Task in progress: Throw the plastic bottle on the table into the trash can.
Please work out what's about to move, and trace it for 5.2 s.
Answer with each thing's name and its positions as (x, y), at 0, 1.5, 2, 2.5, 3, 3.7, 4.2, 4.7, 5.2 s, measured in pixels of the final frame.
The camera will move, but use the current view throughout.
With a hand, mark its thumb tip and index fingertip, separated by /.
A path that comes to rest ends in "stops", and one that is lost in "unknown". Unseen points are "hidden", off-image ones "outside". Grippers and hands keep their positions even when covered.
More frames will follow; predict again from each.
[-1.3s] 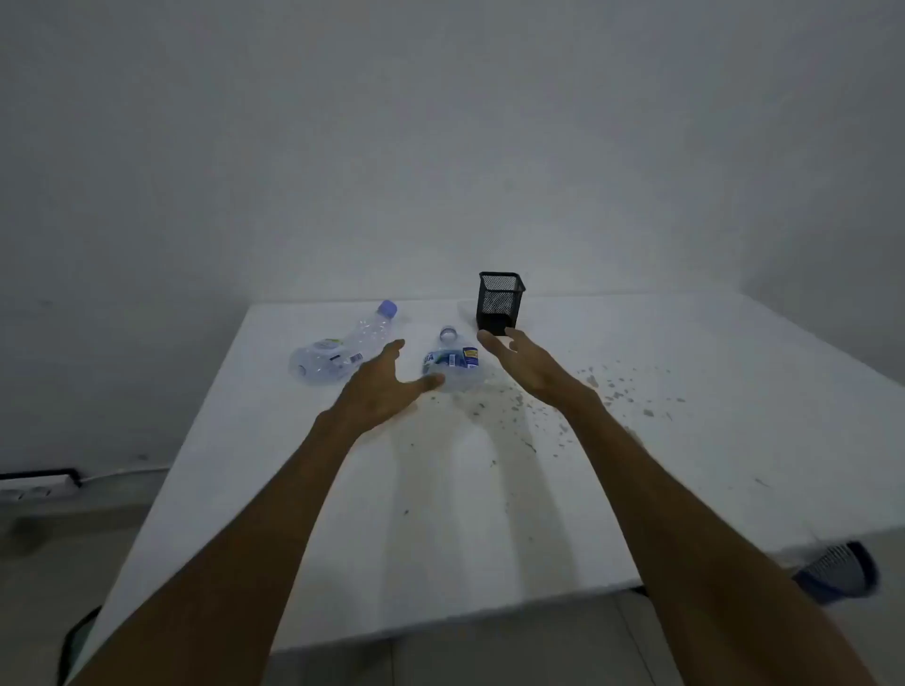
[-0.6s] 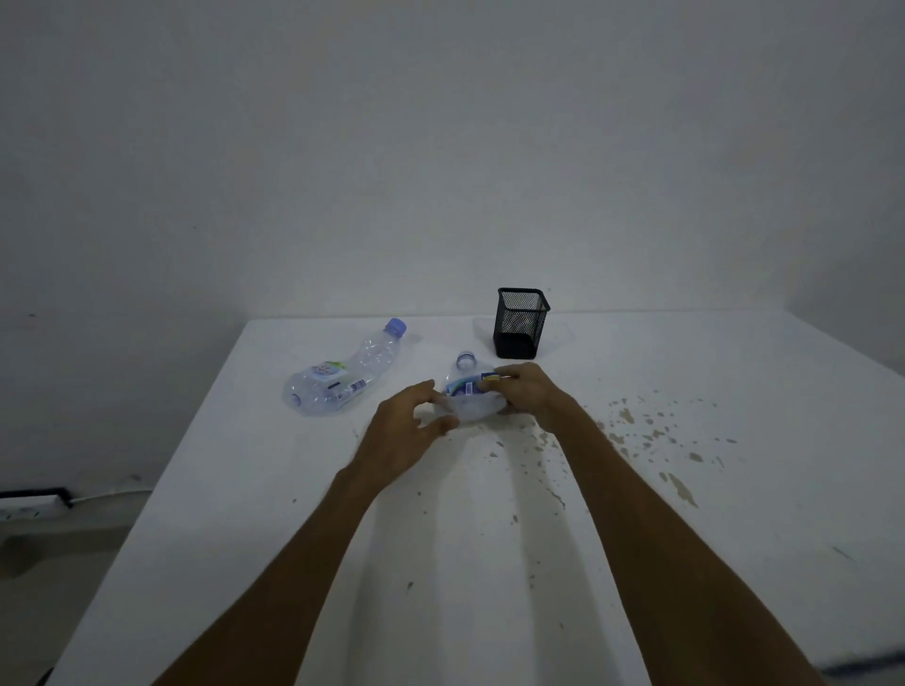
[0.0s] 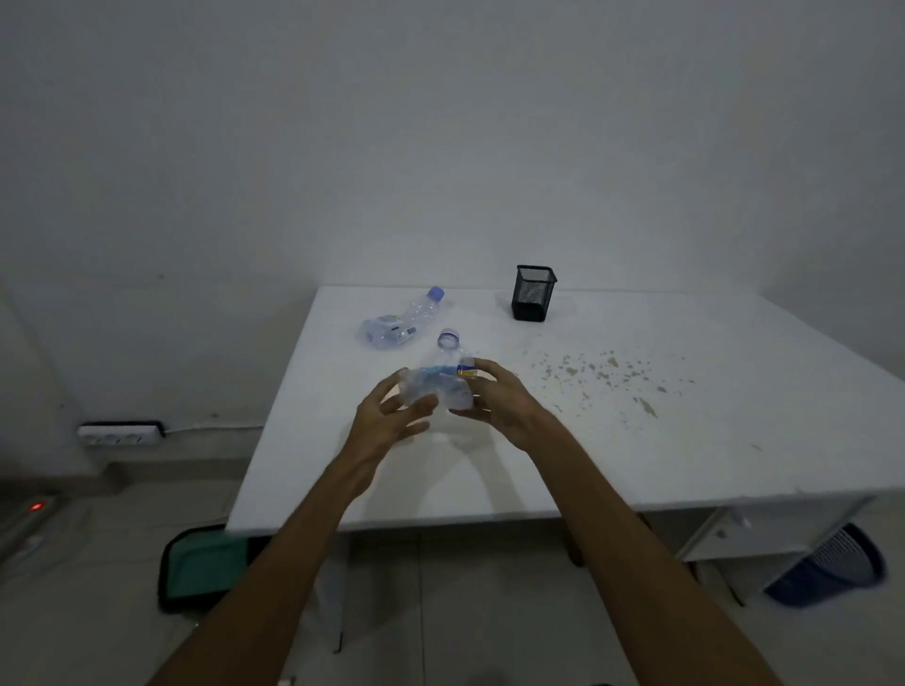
small crushed clear bottle with blue label: (440, 378) (165, 534) (196, 556) (200, 570) hidden hidden hidden hidden hidden
green trash can swing lid: (206, 564) (206, 564) (206, 564) (211, 533) (219, 529) (224, 540) stops
left hand: (430, 399)/(411, 375) (155, 552)/(147, 545) (160, 572)/(155, 552) (162, 589)/(158, 559) (163, 589)/(157, 560) (117, 540)/(97, 518) (120, 394)/(94, 365) (327, 361)/(310, 335) (395, 329)/(361, 307)
right hand: (456, 379)/(455, 368) (174, 544)/(177, 534) (206, 562)/(207, 547) (216, 572)/(213, 555) (229, 587)/(222, 564) (172, 532)/(176, 509) (163, 385)/(178, 349) (393, 338)/(406, 333) (424, 304)/(445, 312)

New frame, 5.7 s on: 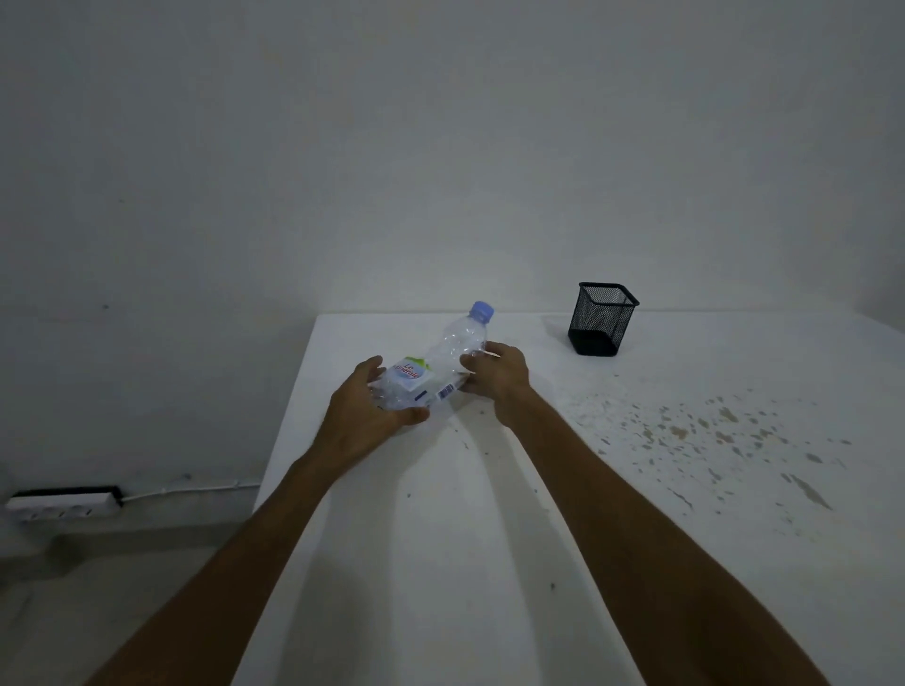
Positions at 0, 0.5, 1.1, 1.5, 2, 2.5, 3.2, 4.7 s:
large bent clear bottle with blue cap: (433, 368) (424, 402) (201, 592) outside outside outside outside hidden
left hand: (425, 412)/(379, 361) (380, 459)/(373, 436) (59, 589)/(150, 527) outside outside outside outside outside
right hand: (461, 360)/(476, 351) (474, 407)/(508, 355) outside/(280, 551) outside outside outside/(221, 667) outside/(214, 684) outside

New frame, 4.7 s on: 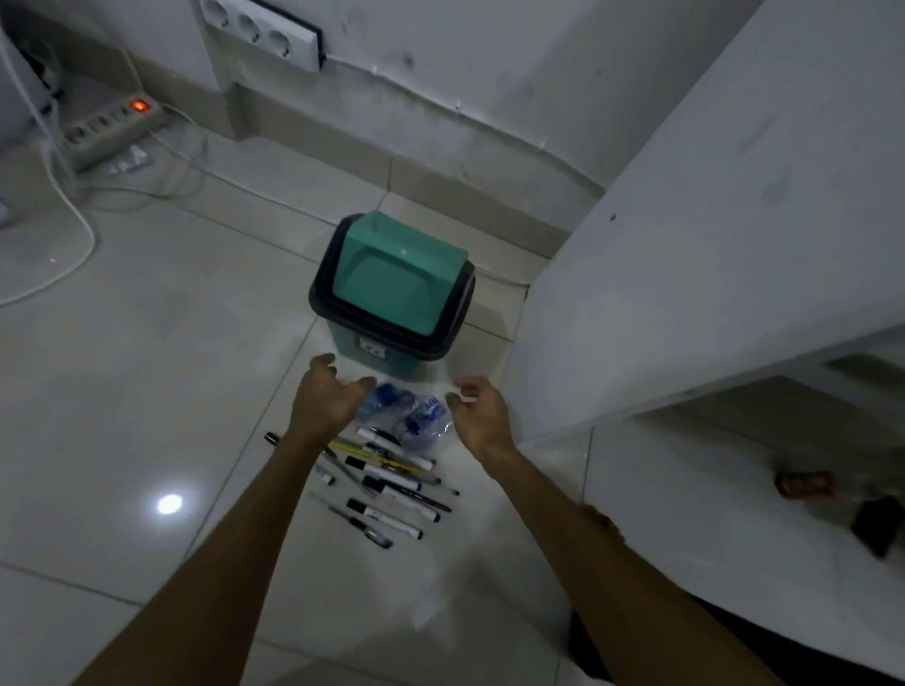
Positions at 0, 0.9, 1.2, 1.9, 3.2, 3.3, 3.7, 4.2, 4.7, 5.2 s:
crushed clear bottle with blue and white label: (426, 420) (434, 434) (446, 420) (393, 298) hidden hidden hidden hidden hidden hidden
crushed blue-tinted bottle with green label: (375, 403) (375, 403) (375, 403) (375, 403) (349, 399) (349, 402) (336, 400) (333, 393) (351, 324) (371, 311)
green trash can swing lid: (400, 273) (400, 273) (400, 273) (410, 252) (408, 266) stops
left hand: (374, 379)/(330, 359) (367, 402)/(355, 396) (324, 349)/(311, 341) (324, 310)/(328, 269) (329, 397)/(321, 381) (331, 402)/(328, 388) (330, 407)/(323, 392) (343, 395)/(326, 387) (375, 324)/(341, 321) (410, 306)/(341, 306)
right hand: (452, 395)/(457, 385) (445, 443)/(458, 434) (463, 429)/(477, 407) (423, 309)/(424, 274) (388, 427)/(390, 404) (376, 429)/(378, 395) (356, 428)/(356, 397) (337, 432)/(347, 394) (450, 332)/(464, 307) (454, 316)/(468, 288)

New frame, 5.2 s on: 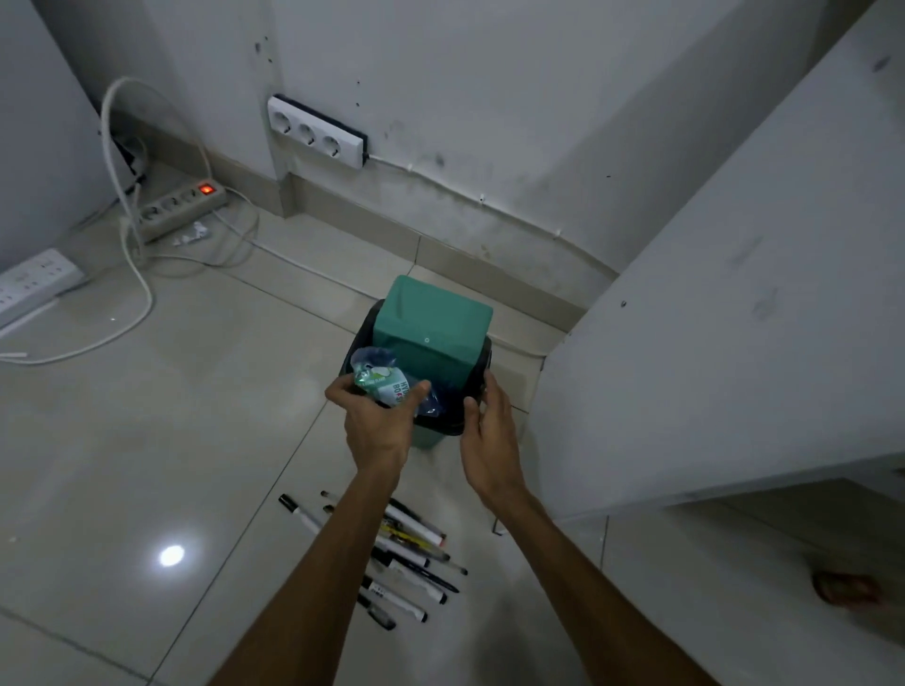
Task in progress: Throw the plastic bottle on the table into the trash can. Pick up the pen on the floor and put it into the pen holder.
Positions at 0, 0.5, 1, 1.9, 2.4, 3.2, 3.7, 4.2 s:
crushed blue-tinted bottle with green label: (392, 383) (408, 393) (405, 392) (405, 392) (405, 392) (405, 392) (405, 392) hidden
bunch of two white markers and a pen: (394, 595) (394, 595) (394, 595) (383, 592) (394, 576) (385, 560) (376, 543) (414, 442)
left hand: (428, 384)/(364, 381) (415, 388)/(397, 359) (361, 491)/(362, 474) (343, 621)/(353, 600) (338, 597)/(343, 584) (357, 568)/(355, 569) (356, 549)/(358, 537) (349, 550)/(369, 441)
right hand: (469, 395)/(483, 367) (464, 397)/(484, 366) (471, 476)/(463, 457) (392, 591)/(395, 582) (405, 589)/(414, 578) (411, 576)/(416, 559) (369, 565)/(377, 540) (407, 535)/(424, 424)

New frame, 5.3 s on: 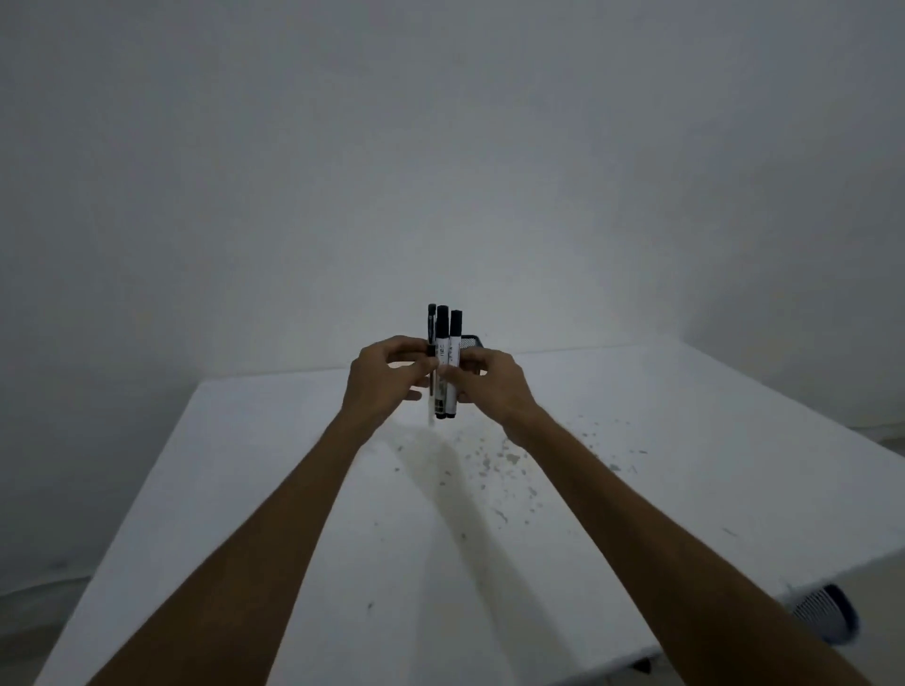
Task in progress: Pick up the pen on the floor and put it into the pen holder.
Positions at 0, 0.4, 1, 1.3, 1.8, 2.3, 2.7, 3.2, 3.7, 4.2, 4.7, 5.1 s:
bunch of two white markers and a pen: (444, 362) (468, 306) (461, 329) (459, 342) (463, 350) stops
left hand: (434, 361)/(431, 348) (463, 297)/(458, 287) (456, 313)/(452, 307) (452, 325)/(449, 322) (441, 336)/(434, 324) (420, 378)/(404, 362) (325, 456)/(299, 426) outside outside outside outside outside
right hand: (442, 366)/(445, 357) (468, 303)/(470, 296) (459, 322)/(465, 318) (456, 334)/(467, 336) (472, 337)/(481, 321) (458, 372)/(465, 360) (365, 466)/(384, 438) outside/(57, 641) outside outside outside outside

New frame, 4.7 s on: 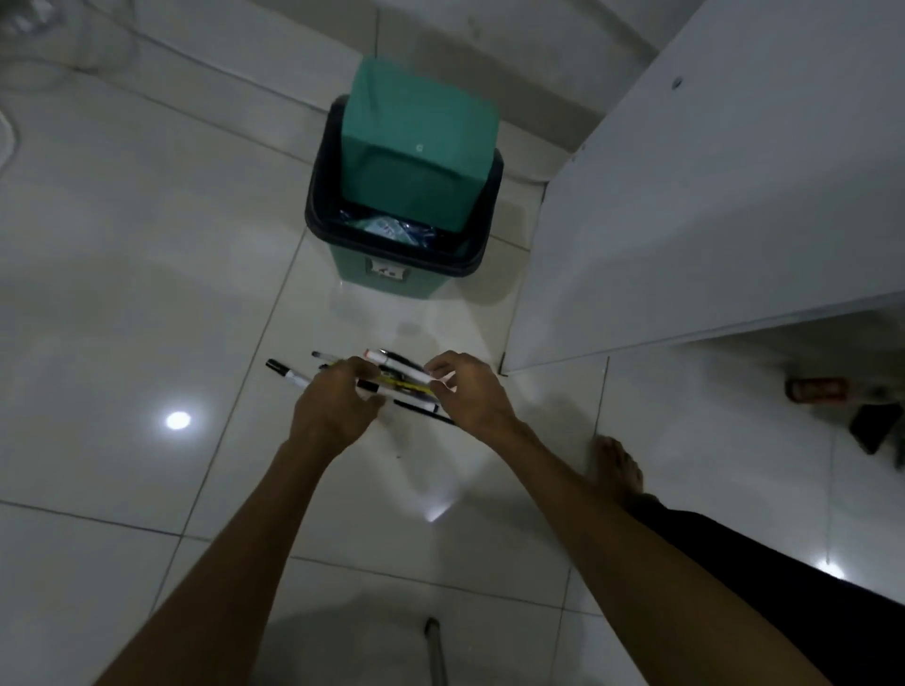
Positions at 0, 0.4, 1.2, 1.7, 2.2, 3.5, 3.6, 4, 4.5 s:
bunch of a white marker and dark pens: (409, 400) (409, 400) (414, 411) (409, 412) (490, 350) hidden hidden hidden hidden
left hand: (385, 399)/(376, 375) (384, 411)/(398, 395) (362, 426)/(379, 400) (396, 421)/(387, 402) (520, 434)/(453, 330) unknown
right hand: (432, 387)/(426, 373) (443, 421)/(447, 399) (445, 420)/(448, 410) (429, 441)/(430, 442) (524, 440)/(491, 396) unknown

